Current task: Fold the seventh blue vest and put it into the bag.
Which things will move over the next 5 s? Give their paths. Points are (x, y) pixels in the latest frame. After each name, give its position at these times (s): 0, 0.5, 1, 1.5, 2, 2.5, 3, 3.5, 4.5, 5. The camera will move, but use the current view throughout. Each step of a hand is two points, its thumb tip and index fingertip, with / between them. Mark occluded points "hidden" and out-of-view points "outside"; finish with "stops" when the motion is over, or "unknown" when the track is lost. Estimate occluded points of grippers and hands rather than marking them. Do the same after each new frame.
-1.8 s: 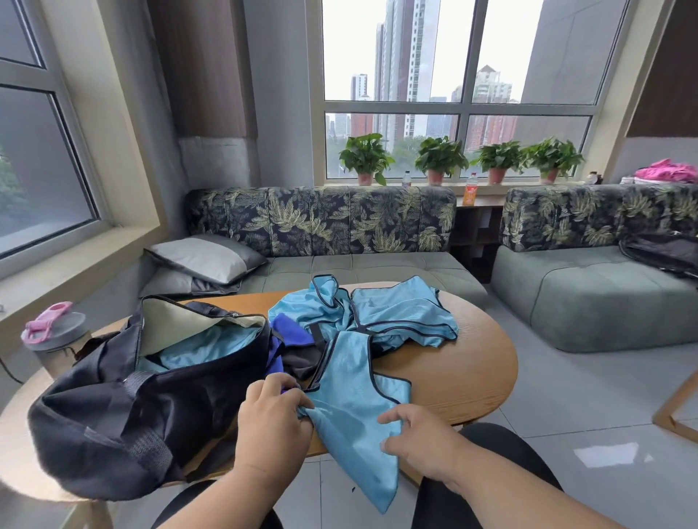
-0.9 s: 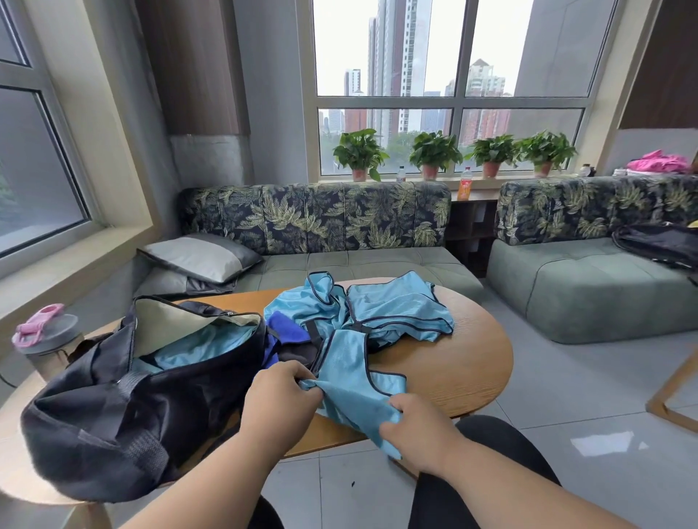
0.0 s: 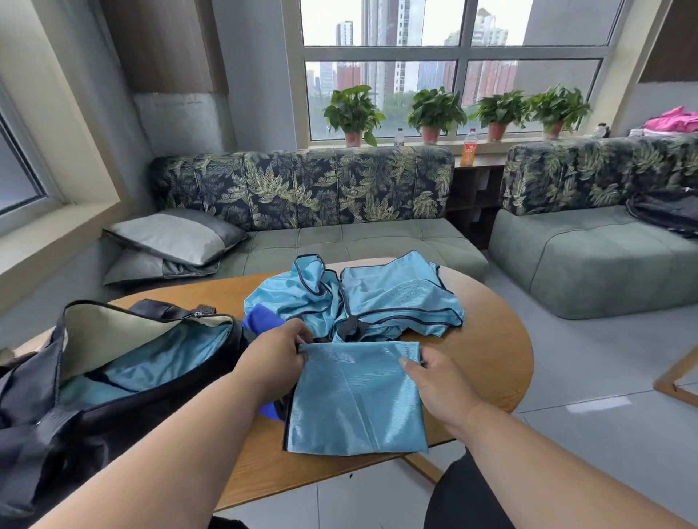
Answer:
light blue vest with black trim: (356, 397) (368, 399) (364, 396) (372, 331) (352, 400) (352, 416) (345, 415) (343, 424) (352, 419) (344, 417)
left hand: (302, 352)/(310, 341) (343, 387)/(345, 369) (340, 388)/(336, 357) (316, 364)/(307, 338) (296, 453)/(314, 409) (283, 455)/(302, 448) (293, 451)/(297, 458) (295, 453)/(299, 458) (310, 388)/(305, 409) (289, 388)/(288, 401)
right hand: (399, 358)/(394, 361) (391, 374)/(410, 389) (381, 393)/(388, 385) (385, 302)/(378, 292) (351, 447)/(317, 412) (362, 479)/(355, 416) (375, 463)/(374, 419) (377, 480)/(362, 442) (381, 405)/(388, 406) (378, 382)/(380, 392)

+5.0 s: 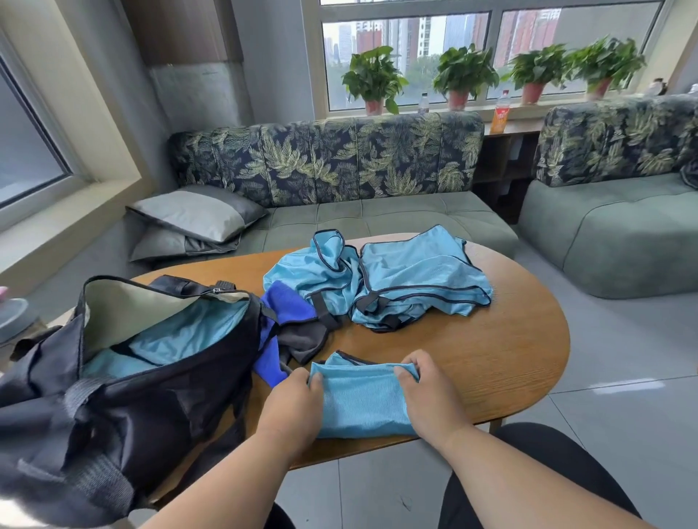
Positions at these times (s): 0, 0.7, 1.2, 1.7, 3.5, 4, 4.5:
light blue vest with black trim: (363, 398) (360, 399) (344, 408) (304, 423) hidden hidden (148, 346)
black duffel bag: (122, 395) (122, 395) (122, 395) (122, 395) (169, 397) (158, 402) (166, 401)
left hand: (307, 367)/(306, 380) (323, 375)/(313, 374) (328, 373)/(316, 358) (291, 380)/(291, 347) (106, 271)/(116, 270) (93, 275)/(101, 276) (87, 278)/(97, 277)
right hand: (400, 363)/(402, 374) (398, 377)/(389, 363) (377, 390)/(367, 361) (296, 425)/(294, 402) unknown

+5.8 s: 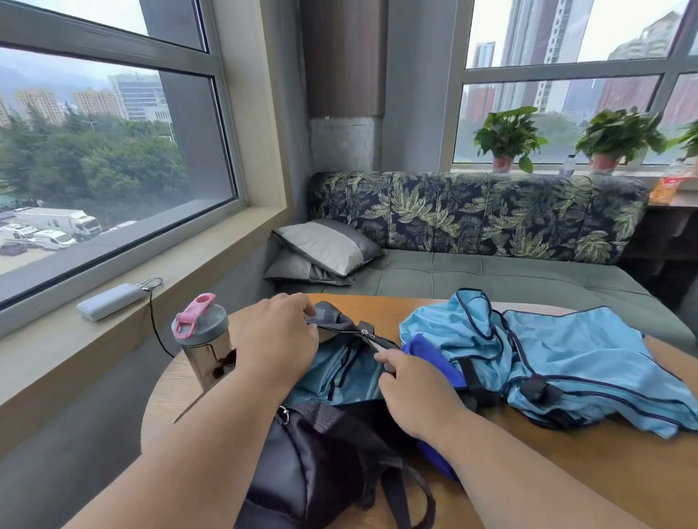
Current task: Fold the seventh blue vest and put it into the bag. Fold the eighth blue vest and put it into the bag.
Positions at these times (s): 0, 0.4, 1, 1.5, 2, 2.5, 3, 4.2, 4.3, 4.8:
light blue vest with black trim: (589, 369) (589, 369) (589, 369) (553, 372) (509, 396) (536, 410) (517, 408) (498, 417) (496, 416) (502, 420)
black duffel bag: (316, 431) (262, 400) (270, 400) stops
left hand: (307, 320)/(312, 312) (416, 350)/(416, 350) (540, 396)/(520, 381) (545, 357)/(550, 372) (426, 385)/(430, 389) (539, 521)/(541, 471) (459, 441)/(474, 426) (445, 433)/(465, 427) (447, 436)/(459, 425) (473, 459)/(480, 440)
right hand: (388, 370)/(372, 354) (511, 408)/(493, 402) (621, 429)/(605, 435) (648, 426)/(650, 398) (622, 448)/(643, 473) (552, 501)/(535, 496) (645, 488)/(646, 460) (637, 464)/(646, 432) (624, 469)/(627, 432) (649, 461)/(641, 463)

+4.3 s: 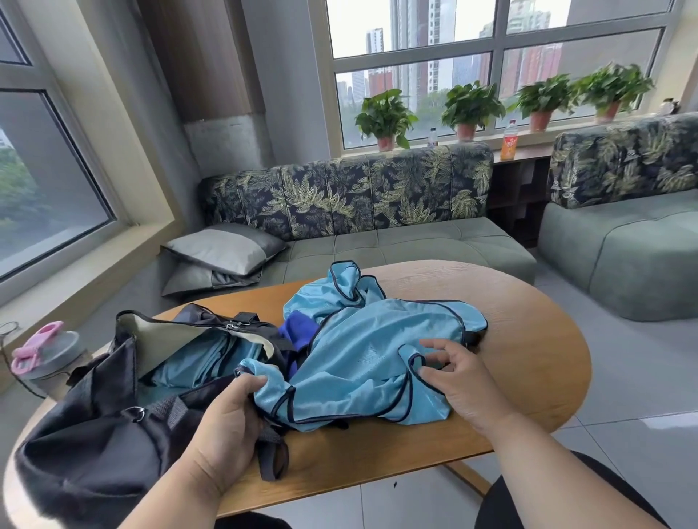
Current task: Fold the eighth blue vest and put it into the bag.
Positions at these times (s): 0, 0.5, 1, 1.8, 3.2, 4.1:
light blue vest with black trim: (369, 362) (373, 364) (370, 372) (380, 365) (358, 268) (306, 272)
left hand: (269, 382)/(287, 372) (291, 394)/(302, 378) (297, 403)/(293, 376) (309, 356)/(315, 356) (306, 175)/(304, 158) (149, 83)/(150, 117)
right hand: (415, 367)/(417, 340) (432, 356)/(424, 359) (424, 343)/(405, 338) (346, 378)/(344, 359) (277, 62)/(270, 69) (384, 19)/(381, 35)

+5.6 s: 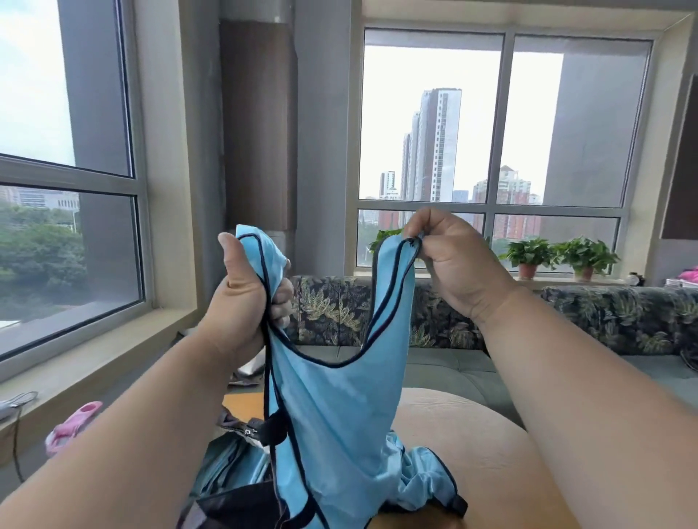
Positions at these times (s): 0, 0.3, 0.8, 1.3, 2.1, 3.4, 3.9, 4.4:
light blue vest with black trim: (333, 414) (325, 355) (353, 411) (347, 439) (351, 465) (347, 520) outside outside
left hand: (221, 231)/(289, 270) (202, 139)/(247, 185) (237, 199)/(251, 215) (299, 269)/(304, 295) (339, 336)/(349, 338) (332, 380)/(340, 381) (335, 399)/(352, 400) (350, 415)/(364, 416)
right hand: (412, 257)/(408, 239) (446, 179)/(434, 141) (463, 207)/(447, 195) (423, 283)/(429, 268) (399, 329)/(404, 324) (385, 392)/(408, 407) (348, 427)/(350, 400) (374, 413)/(367, 417)

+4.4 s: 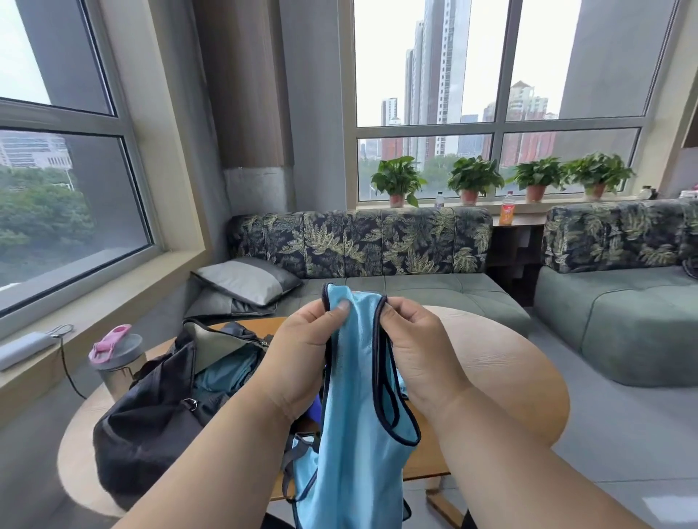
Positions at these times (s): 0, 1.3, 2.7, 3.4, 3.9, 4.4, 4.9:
light blue vest with black trim: (358, 436) (382, 422) (333, 418) (344, 407) (371, 392) (382, 396) (387, 388)
left hand: (349, 306)/(362, 308) (339, 334)/(349, 344) (296, 299)/(314, 300) (266, 272)/(276, 281) (298, 267)/(316, 280) (348, 354)/(373, 367) (366, 382)/(383, 382)
right hand: (370, 303)/(364, 308) (371, 319)/(364, 316) (345, 405)/(360, 426) (377, 394)/(408, 385) (380, 344)/(374, 326) (377, 322)/(364, 319) (403, 316)/(382, 318)

